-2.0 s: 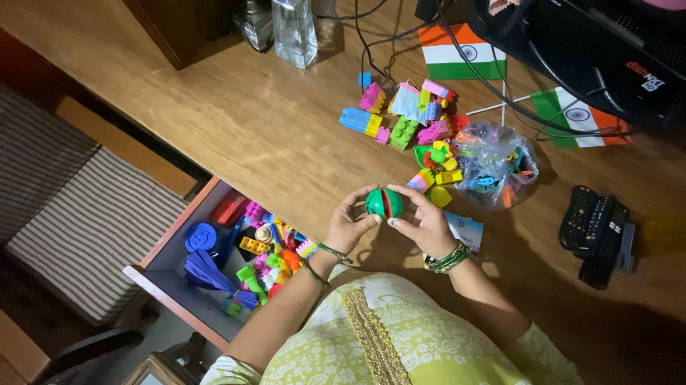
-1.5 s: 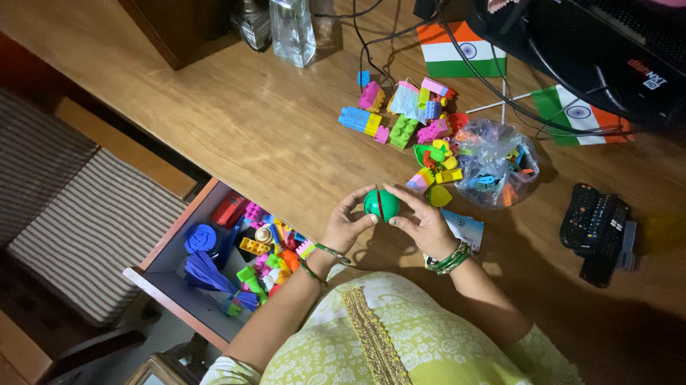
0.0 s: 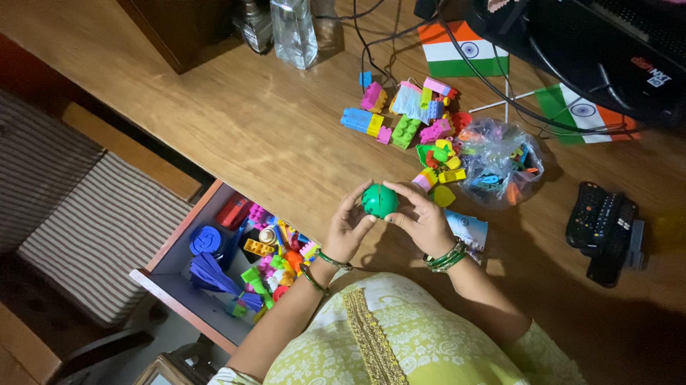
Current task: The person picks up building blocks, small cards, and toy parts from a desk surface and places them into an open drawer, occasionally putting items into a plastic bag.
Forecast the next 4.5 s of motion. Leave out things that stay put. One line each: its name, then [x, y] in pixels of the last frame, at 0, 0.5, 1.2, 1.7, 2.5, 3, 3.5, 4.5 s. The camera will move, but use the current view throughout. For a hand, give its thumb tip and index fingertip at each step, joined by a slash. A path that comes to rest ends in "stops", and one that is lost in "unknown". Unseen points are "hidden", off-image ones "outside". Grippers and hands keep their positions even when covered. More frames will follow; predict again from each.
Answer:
green toy watermelon: [378, 200] [380, 201] [366, 208] [264, 229] hidden hidden [233, 269] [233, 269]
yellow-green toy fruit shell: [444, 196] [444, 196] [444, 196] [444, 196] [444, 196] [444, 196] [437, 195] [414, 224]
left hand: [377, 218]/[368, 182] [376, 220]/[367, 183] [374, 230]/[361, 187] [273, 241]/[255, 222] [231, 264]/[235, 242] [233, 263]/[234, 245] [312, 247]/[310, 221] [403, 220]/[404, 212]
right hand: [387, 218]/[387, 184] [386, 221]/[392, 180] [373, 219]/[374, 190] [345, 222]/[337, 202] [338, 244]/[328, 226] [350, 249]/[344, 232] [441, 200]/[443, 188] [425, 219]/[426, 213]

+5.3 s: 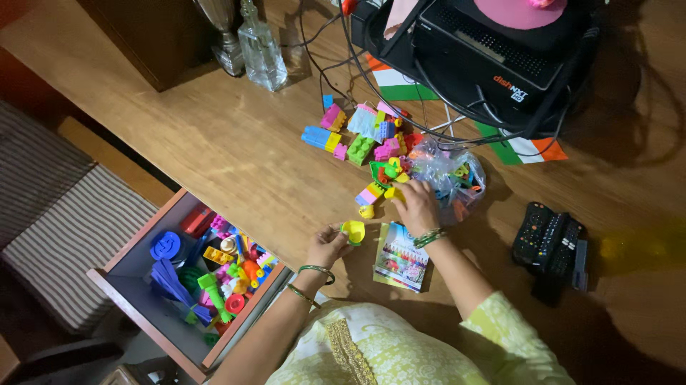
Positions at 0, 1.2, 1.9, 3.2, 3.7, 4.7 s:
yellow-green toy fruit shell: [353, 231] [327, 240] [239, 257] hidden hidden hidden
yellow building block: [393, 192] [336, 236] [253, 251] [214, 311] [229, 321] hidden
left hand: [345, 232]/[348, 227] [331, 246]/[329, 231] [245, 256]/[248, 251] [207, 315]/[204, 302] [221, 308]/[223, 305] [321, 265]/[328, 239]
right hand: [396, 200]/[396, 185] [341, 239]/[339, 224] [274, 255]/[272, 247] [217, 299]/[213, 286] [216, 301]/[213, 284] [355, 212]/[366, 193]

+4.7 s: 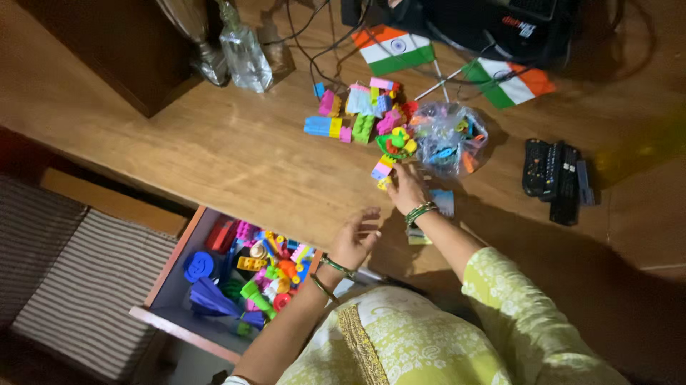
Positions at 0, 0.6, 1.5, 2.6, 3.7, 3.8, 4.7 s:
pink, yellow and blue block stack: [383, 168] [387, 167] [373, 191] [299, 247] [254, 286] [254, 286] hidden
small yellow toy teapot: [384, 183] [392, 190] [406, 202] [337, 241] [292, 287] [292, 288] [288, 304]
left hand: [378, 235]/[378, 210] [384, 204]/[380, 191] [373, 198]/[375, 193] [301, 254]/[303, 246] [261, 292]/[260, 284] [261, 292]/[261, 284] [273, 318]/[275, 313]
right hand: [387, 184]/[393, 164] [385, 183]/[382, 159] [392, 210]/[398, 170] [334, 246]/[328, 232] [296, 288]/[287, 285] [294, 290]/[284, 283] [282, 289]/[283, 280]

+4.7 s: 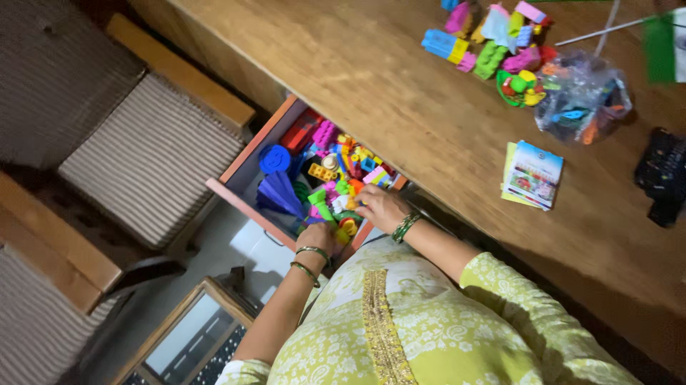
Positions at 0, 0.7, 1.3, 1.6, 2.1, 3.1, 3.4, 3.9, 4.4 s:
yellow toy with green tip: [523, 80] [523, 80] [523, 80] [523, 80] [526, 78] [508, 117] [492, 121] [473, 130] [473, 130]
small yellow toy cup: [533, 97] [533, 97] [533, 97] hidden hidden [495, 139] [486, 143] [475, 148] [474, 148]
green leaf-shaped toy dish: [510, 90] [510, 90] [510, 90] [510, 90] [510, 90] [510, 90] [510, 90] [505, 84] [494, 108]
red and green toy vegetable: [509, 89] [509, 89] [509, 89] [509, 89] [509, 89] [509, 89] [509, 89] [505, 85] [496, 112]
left hand: [330, 236]/[331, 233] [348, 220]/[340, 211] [513, 163]/[528, 126] [542, 170]/[560, 130] [525, 161]/[538, 124] [492, 127]/[494, 127] [484, 126]/[488, 127] [476, 131]/[480, 129] [475, 129]/[480, 131]
right hand: [357, 210]/[357, 201] [411, 173]/[410, 169] [534, 98]/[539, 85] [528, 93]/[535, 66] [525, 92]/[528, 70] [528, 121]/[527, 105] [517, 124]/[517, 110] [504, 97]/[510, 71] [497, 124]/[494, 104]

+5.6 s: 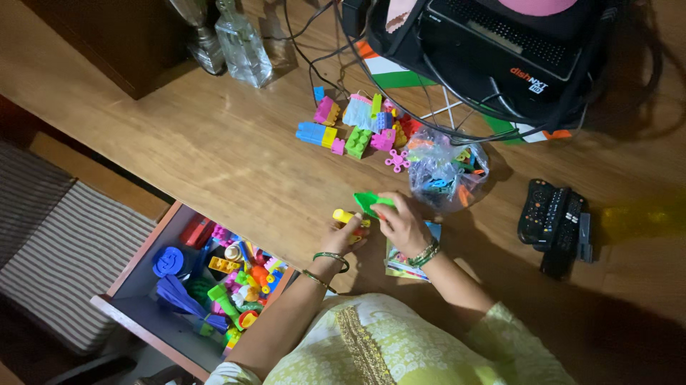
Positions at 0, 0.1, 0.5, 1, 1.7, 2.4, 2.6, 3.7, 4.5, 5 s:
yellow toy with green tip: [347, 217] [346, 217] [333, 218] [302, 236] [211, 269] [231, 245] [231, 250] [230, 280] [241, 288] [260, 277]
small yellow toy cup: [356, 236] [355, 235] [346, 240] [310, 262] hidden hidden hidden hidden [237, 307] [235, 302]
green leaf-shaped toy dish: [371, 203] [367, 209] [355, 221] [326, 242] [232, 262] [253, 253] stops
red and green toy vegetable: hidden hidden [366, 242] [336, 249] [278, 290] [299, 288] [278, 282] [263, 273] [266, 276] hidden
left hand: [358, 217]/[359, 216] [357, 215]/[359, 217] [346, 222]/[347, 223] [312, 245]/[315, 246] [220, 269]/[222, 274] [234, 255]/[229, 255] [234, 256]/[234, 257] [229, 292]/[228, 292] [235, 305]/[229, 296] [255, 301]/[249, 292]
right hand: [382, 219]/[375, 206] [380, 228]/[373, 213] [362, 245]/[357, 231] [329, 256]/[329, 238] [271, 299]/[268, 283] [289, 298]/[290, 282] [284, 280]/[278, 272] [263, 260]/[262, 262] [269, 278]/[256, 275] [241, 292]/[237, 279]

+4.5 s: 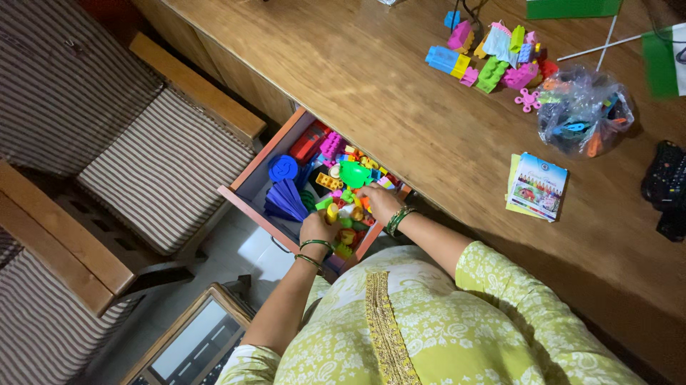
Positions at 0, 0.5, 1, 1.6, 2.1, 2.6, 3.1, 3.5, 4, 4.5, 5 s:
yellow toy with green tip: [332, 213] [355, 204] [364, 197] [347, 180] stops
pink star-shaped spinner: [527, 99] [527, 99] [527, 99] [527, 99] [527, 99] [527, 99] [527, 99] [518, 91] [476, 136] [433, 164] [398, 171]
left hand: [340, 222]/[331, 215] [359, 221]/[350, 213] [342, 207]/[350, 195] [344, 207]/[351, 204] [352, 212]/[350, 205] [356, 199]/[358, 193] [439, 176]/[443, 170] [459, 166]/[463, 160] [457, 156]/[449, 141] [430, 159]/[427, 155] [394, 166]/[389, 160]
right hand: [372, 201]/[360, 197] [356, 207]/[352, 195] [373, 199]/[371, 186] [368, 199]/[363, 195] [363, 210]/[365, 206] [393, 190]/[389, 185] [503, 126]/[507, 113] [503, 112]/[512, 89] [482, 139]/[477, 129] [473, 160]/[465, 164] [445, 170]/[439, 178]

